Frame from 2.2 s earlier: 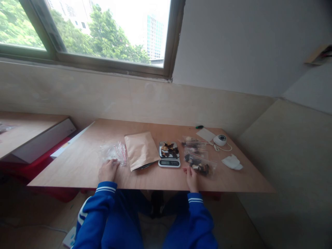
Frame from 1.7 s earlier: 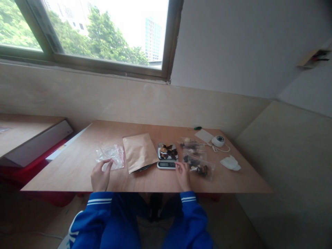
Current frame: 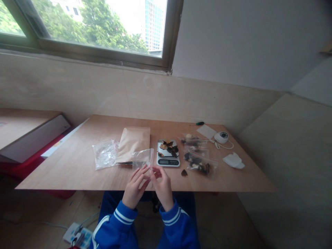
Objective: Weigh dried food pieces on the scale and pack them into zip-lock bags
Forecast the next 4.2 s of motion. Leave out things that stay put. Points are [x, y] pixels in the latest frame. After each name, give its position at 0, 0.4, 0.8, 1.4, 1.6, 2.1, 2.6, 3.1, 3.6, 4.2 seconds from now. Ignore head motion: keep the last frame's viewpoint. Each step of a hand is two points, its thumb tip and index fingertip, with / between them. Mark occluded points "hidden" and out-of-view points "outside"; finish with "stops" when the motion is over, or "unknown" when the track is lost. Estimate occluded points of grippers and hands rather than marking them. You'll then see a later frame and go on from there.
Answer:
clear zip-lock bag with red seal: [144, 162] [147, 163] [153, 166] [147, 149] [144, 149] [153, 155] [156, 160] [146, 161] [145, 166] [148, 165]
left hand: [148, 180]/[151, 179] [147, 176]/[146, 167] [144, 168]/[143, 165] [143, 153]/[142, 153] [144, 153]/[142, 156] [151, 153]/[150, 155] [153, 156]/[152, 157] [142, 158]/[140, 163] [140, 160]/[138, 164] [146, 158]/[144, 161]
right hand: [152, 171]/[151, 168] [150, 170]/[150, 172] [166, 163]/[165, 168] [173, 157]/[172, 147] [174, 155]/[171, 148] [175, 151]/[175, 146] [169, 149]/[168, 142] [160, 155]/[165, 146] [168, 151]/[167, 148] [170, 148]/[171, 144]

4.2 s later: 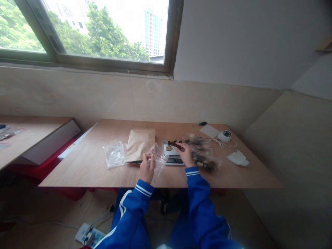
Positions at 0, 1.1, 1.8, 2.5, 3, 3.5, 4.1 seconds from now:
clear zip-lock bag with red seal: [157, 161] [153, 161] [153, 162] [155, 164] [157, 164] [163, 166] [161, 164]
pile of dark and orange dried pieces: [174, 145] [170, 146] [176, 144] [154, 167] [157, 166] [164, 171] [161, 168]
left hand: [153, 156]/[152, 159] [146, 158]/[146, 160] [146, 159]/[145, 161] [147, 159]/[147, 161] [148, 157]/[151, 160] [146, 159]/[157, 157] [152, 161]/[152, 160]
right hand: [175, 146]/[175, 144] [166, 150]/[166, 140] [174, 143]/[174, 141] [154, 153]/[150, 155] [169, 151]/[165, 146] [176, 152]/[176, 153] [173, 158]/[167, 155]

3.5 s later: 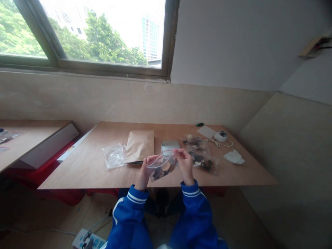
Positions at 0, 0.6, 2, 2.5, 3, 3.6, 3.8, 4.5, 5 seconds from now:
clear zip-lock bag with red seal: [162, 165] [160, 163] [167, 166] [168, 163] [166, 164] [168, 164] [167, 166] [166, 171] [164, 169]
pile of dark and orange dried pieces: [163, 168] [160, 165] [167, 171] [167, 166] [166, 168] [167, 168] [166, 169] [166, 176] [163, 173]
left hand: [145, 158]/[156, 156] [151, 160]/[151, 159] [151, 158]/[151, 159] [150, 157]/[151, 159] [154, 159]/[154, 161] [155, 160]/[154, 161] [155, 160]/[154, 160] [155, 164]/[154, 164] [156, 163]/[155, 159]
right hand: [175, 150]/[174, 152] [171, 157]/[166, 154] [185, 158]/[183, 157] [186, 157]/[184, 158] [181, 158]/[178, 157] [184, 160]/[182, 160] [183, 160]/[179, 160] [178, 165]/[177, 165] [174, 163]/[170, 162]

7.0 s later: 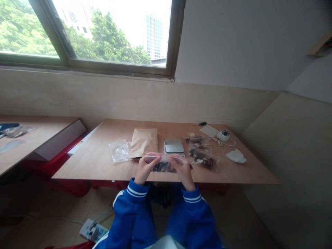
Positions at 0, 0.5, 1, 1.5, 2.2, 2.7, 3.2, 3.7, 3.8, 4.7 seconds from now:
clear zip-lock bag with red seal: [164, 163] [165, 164] [165, 164] [163, 165] [193, 156] [211, 164] [199, 149] stops
pile of dark and orange dried pieces: [164, 167] [164, 168] [164, 167] [163, 169] [192, 161] [208, 167] [199, 151] stops
single dark dried piece: hidden hidden hidden [190, 166] [190, 166] [190, 166] [190, 166] [190, 166] [189, 167] [176, 144]
left hand: [161, 157]/[162, 158] [161, 158]/[161, 158] [162, 158]/[162, 157] [162, 159]/[163, 159] [154, 159]/[156, 158] [152, 159]/[154, 161] [149, 159]/[151, 162] [139, 158]/[139, 154] [139, 157]/[138, 150] [147, 147]/[147, 147]
right hand: [170, 158]/[168, 158] [170, 159]/[169, 159] [171, 158]/[169, 159] [165, 158]/[165, 159] [198, 154]/[199, 151] [213, 161]/[228, 161] [203, 148]/[209, 147] [194, 157]/[191, 155] [187, 166]/[184, 165] [166, 150]/[161, 147]

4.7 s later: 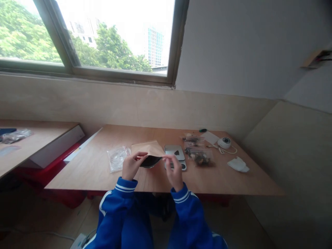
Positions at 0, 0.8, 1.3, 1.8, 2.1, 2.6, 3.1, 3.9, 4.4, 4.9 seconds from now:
handful of brown dried pieces: hidden hidden hidden hidden hidden hidden [162, 145] [170, 153] [170, 151] [173, 150]
left hand: [148, 156]/[147, 155] [154, 167]/[155, 166] [154, 167]/[155, 165] [149, 159]/[150, 158] [148, 156]/[148, 155] [148, 149]/[148, 149] [150, 143]/[149, 144] [148, 146]/[148, 146] stops
right hand: [168, 159]/[162, 155] [140, 166]/[134, 165] unknown

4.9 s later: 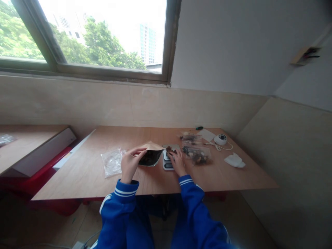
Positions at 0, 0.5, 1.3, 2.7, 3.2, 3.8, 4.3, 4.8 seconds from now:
small pinch of dried pieces: hidden hidden hidden hidden hidden [151, 166] [171, 156] [172, 156]
left hand: [146, 151]/[146, 150] [146, 151]/[145, 150] [146, 152]/[145, 151] [149, 155]/[149, 154] [152, 163]/[152, 162] [149, 158]/[149, 157] [144, 158]/[143, 156] [144, 160]/[143, 159]
right hand: [171, 156]/[170, 153] [174, 155]/[176, 154] [178, 158]/[177, 153] [150, 166]/[143, 167] unknown

